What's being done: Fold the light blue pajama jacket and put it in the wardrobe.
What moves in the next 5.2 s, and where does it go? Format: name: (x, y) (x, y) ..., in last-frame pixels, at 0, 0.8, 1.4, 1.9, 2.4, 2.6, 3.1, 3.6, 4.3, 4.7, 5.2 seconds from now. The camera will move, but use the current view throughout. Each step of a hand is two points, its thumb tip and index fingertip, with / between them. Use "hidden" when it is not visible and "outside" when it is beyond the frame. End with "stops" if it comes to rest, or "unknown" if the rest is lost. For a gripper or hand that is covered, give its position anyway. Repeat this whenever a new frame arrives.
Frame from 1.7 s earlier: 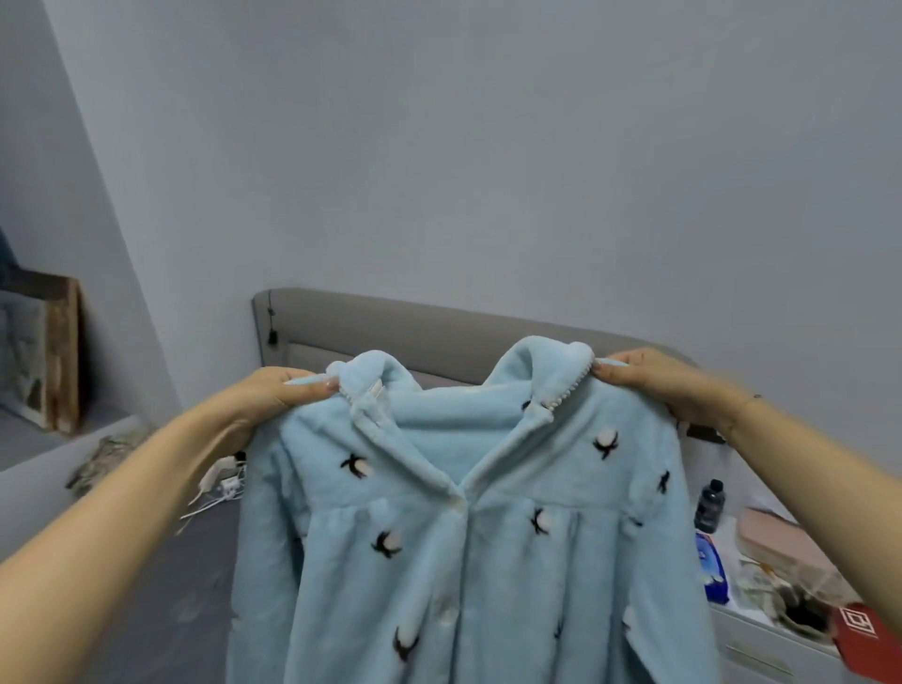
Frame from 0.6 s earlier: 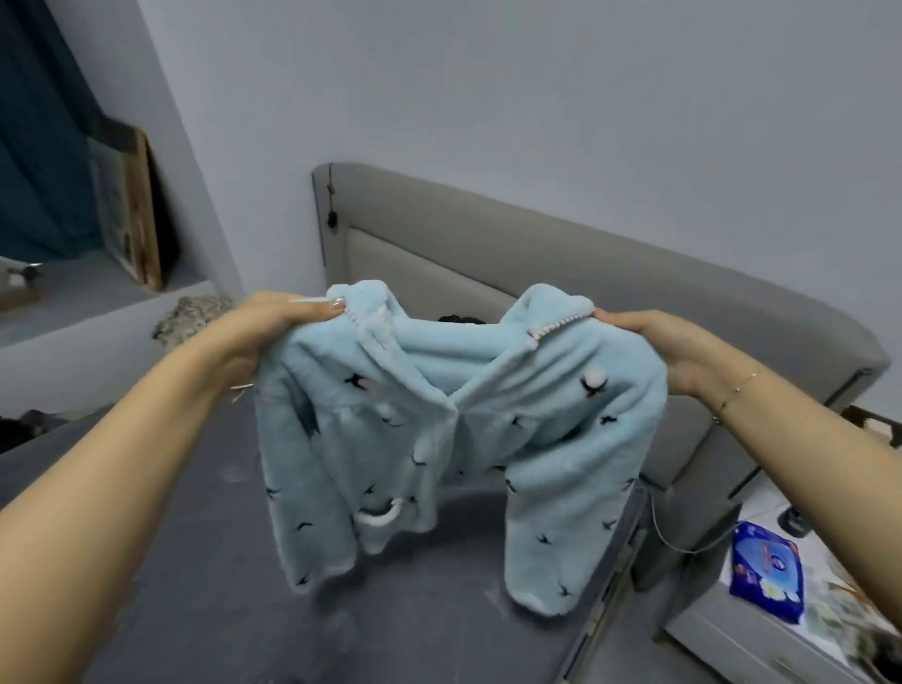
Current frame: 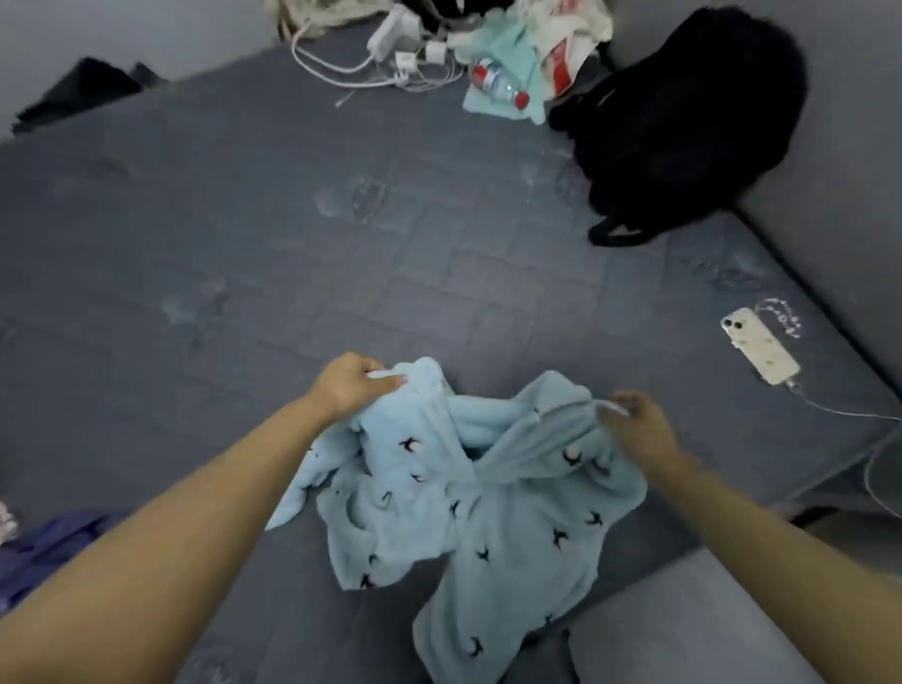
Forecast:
light blue pajama jacket: (472, 501) (473, 491) (450, 469) (445, 483) (435, 476) (429, 478) (425, 479) (426, 480) (426, 480) (465, 486) (488, 478)
left hand: (407, 379)/(391, 393) (469, 404)/(457, 420) (482, 444)/(491, 458) (498, 474)/(502, 473) (496, 488)/(491, 475) (488, 487)/(495, 476) (486, 486)/(483, 478) (482, 478)/(477, 474) (478, 477)/(488, 466) (462, 433)/(461, 414) (494, 367)/(473, 375)
right hand: (599, 407)/(601, 407) (512, 430)/(525, 426) (518, 457)/(520, 473) (507, 484)/(507, 481) (511, 483)/(496, 488) (503, 458)/(509, 498) (504, 470)/(496, 486) (498, 467)/(493, 478) (509, 460)/(495, 461) (561, 381)/(557, 385) (591, 421)/(578, 438)

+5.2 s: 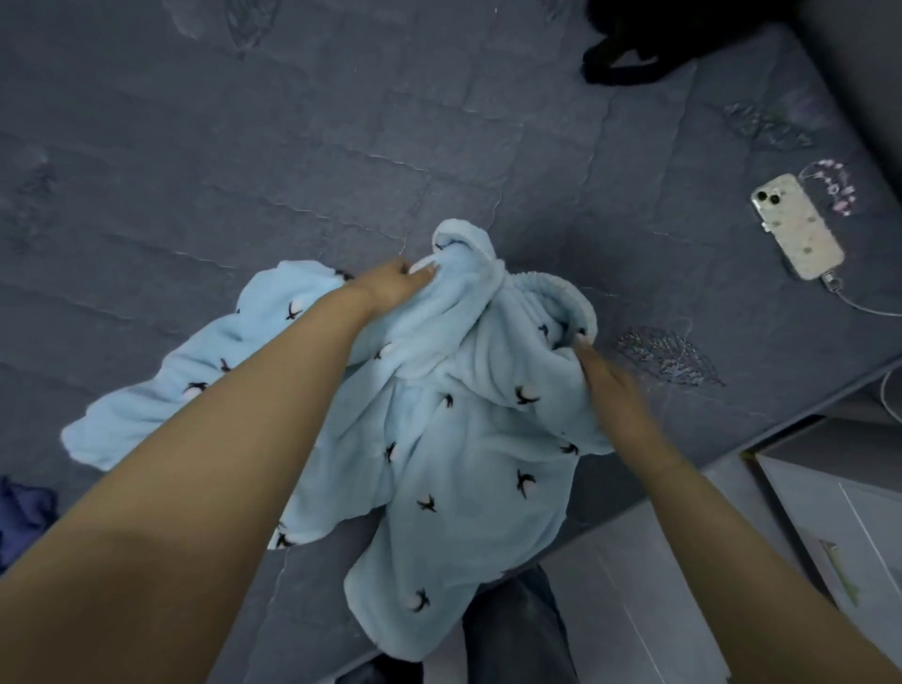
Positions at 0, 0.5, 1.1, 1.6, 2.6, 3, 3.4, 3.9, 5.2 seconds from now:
light blue pajama jacket: (430, 416) (425, 428) hidden hidden hidden hidden hidden hidden (342, 433)
left hand: (439, 264)/(415, 277) (397, 227)/(412, 263) unknown
right hand: (571, 339)/(552, 362) (626, 278)/(583, 278) unknown

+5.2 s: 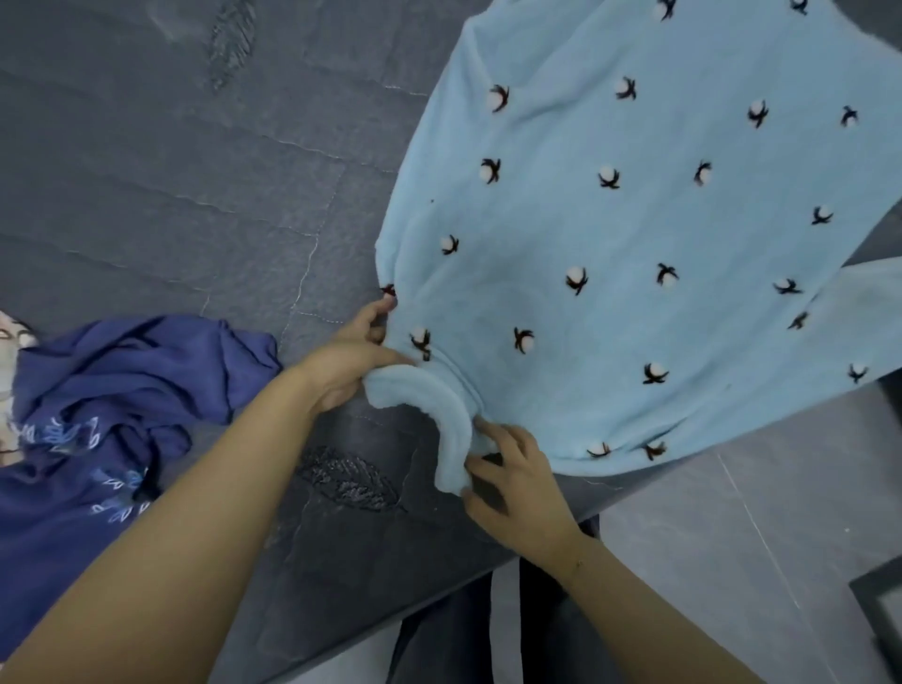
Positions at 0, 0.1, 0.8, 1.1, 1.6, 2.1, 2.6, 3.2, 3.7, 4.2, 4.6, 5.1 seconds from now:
light blue pajama jacket: (627, 247) (622, 245) (685, 222) (684, 219) (702, 258) (678, 239) (666, 210) (711, 152) (658, 173) (671, 220) (692, 237) (758, 186)
left hand: (416, 363)/(399, 313) (388, 367)/(378, 338) (681, 435)/(681, 435) (686, 407)/(663, 412) (706, 483)/(670, 472) (661, 462)/(631, 465) (794, 319)/(754, 305) (787, 222)/(786, 222) (784, 271)/(762, 247) (655, 458)/(645, 482) (697, 498)/(681, 509) (686, 429)/(667, 411)
right hand: (463, 487)/(457, 463) (473, 503)/(457, 462) (839, 361)/(818, 329) (831, 312)/(825, 280) (899, 456)/(873, 436) (865, 239)/(817, 260) outside/(894, 167) outside outside (887, 129)/(866, 132) outside outside

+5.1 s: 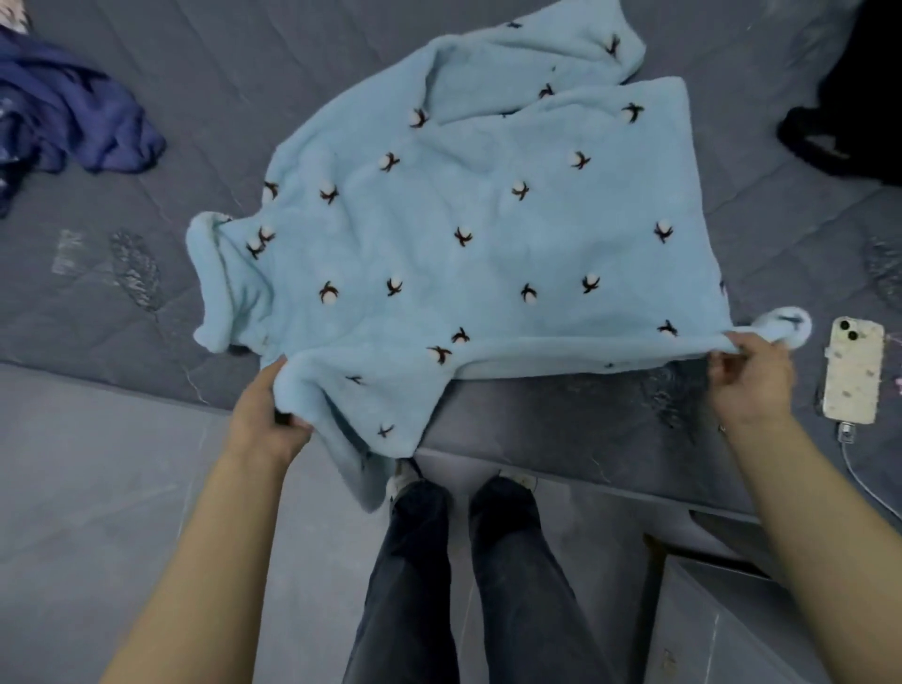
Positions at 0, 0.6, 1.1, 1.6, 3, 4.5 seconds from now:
light blue pajama jacket: (472, 247) (474, 225) (474, 219) (463, 234) (435, 212) (462, 210)
left hand: (299, 357)/(314, 349) (425, 297)/(373, 271) (509, 317)/(505, 278) (354, 370)/(311, 361) (325, 288)/(335, 284) (404, 299)/(403, 291)
right hand: (722, 337)/(745, 328) (608, 298)/(610, 263) (649, 281)/(652, 244) (485, 386)/(478, 380) (505, 220)/(519, 237) (612, 279)/(648, 242)

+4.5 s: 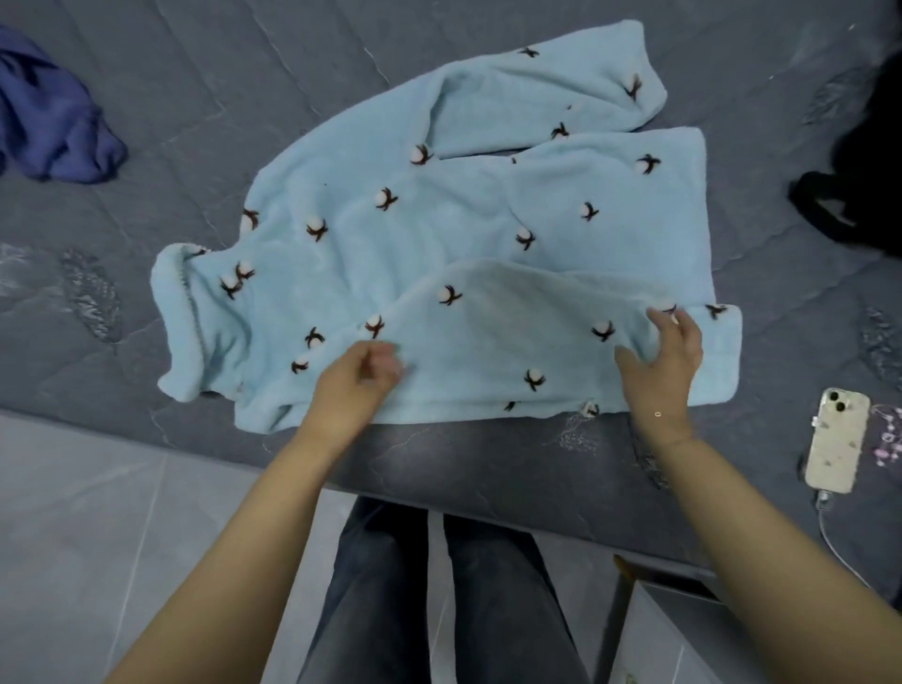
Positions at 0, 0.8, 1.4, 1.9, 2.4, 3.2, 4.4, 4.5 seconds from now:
light blue pajama jacket: (465, 268) (447, 252) (463, 252) (460, 249) (465, 250) (461, 267) (431, 276) (416, 263)
left hand: (398, 366)/(397, 355) (375, 322)/(353, 269) (413, 362)/(429, 368) (466, 332)/(455, 283) (469, 176)/(467, 152) (422, 286)/(437, 279) (357, 196)/(344, 208) (338, 204)/(335, 208)
right hand: (617, 349)/(656, 313) (610, 268)/(687, 216) (669, 309)/(689, 298) (602, 301)/(622, 257) (612, 166)/(605, 134) (714, 298)/(694, 284) (497, 130)/(481, 140) (517, 112)/(499, 113)

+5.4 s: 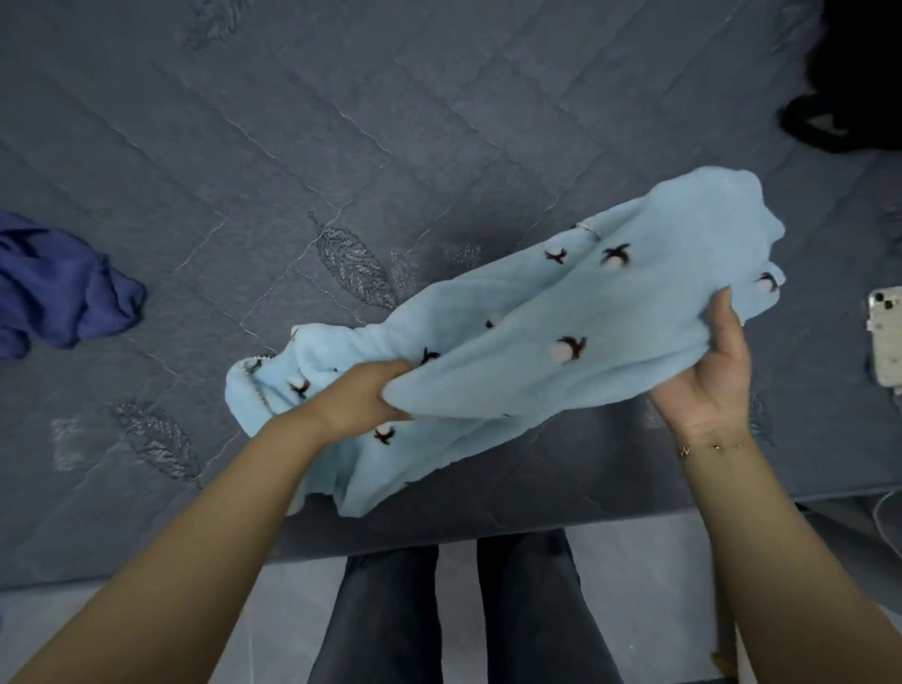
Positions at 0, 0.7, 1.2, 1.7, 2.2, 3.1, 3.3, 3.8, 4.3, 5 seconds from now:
light blue pajama jacket: (514, 353) (527, 350) (528, 341) (527, 339) (523, 339) (501, 347) (502, 347) (506, 344) (507, 342) (493, 354)
left hand: (424, 410)/(432, 377) (460, 376)/(453, 348) (437, 343)/(400, 319) (340, 317)/(331, 333) (491, 373)/(486, 316) (568, 315)/(550, 260) (569, 313)/(550, 258) (550, 304)/(543, 260) (352, 332)/(349, 345) (296, 347)/(302, 355)
right hand: (707, 289)/(663, 269) (644, 221)/(648, 237) (690, 253)/(692, 259) (706, 270)/(708, 272) (727, 230)/(725, 248) (680, 210)/(681, 193) (695, 194)/(689, 202) (698, 159)/(692, 158) (486, 331)/(490, 290) (392, 518)/(364, 452)

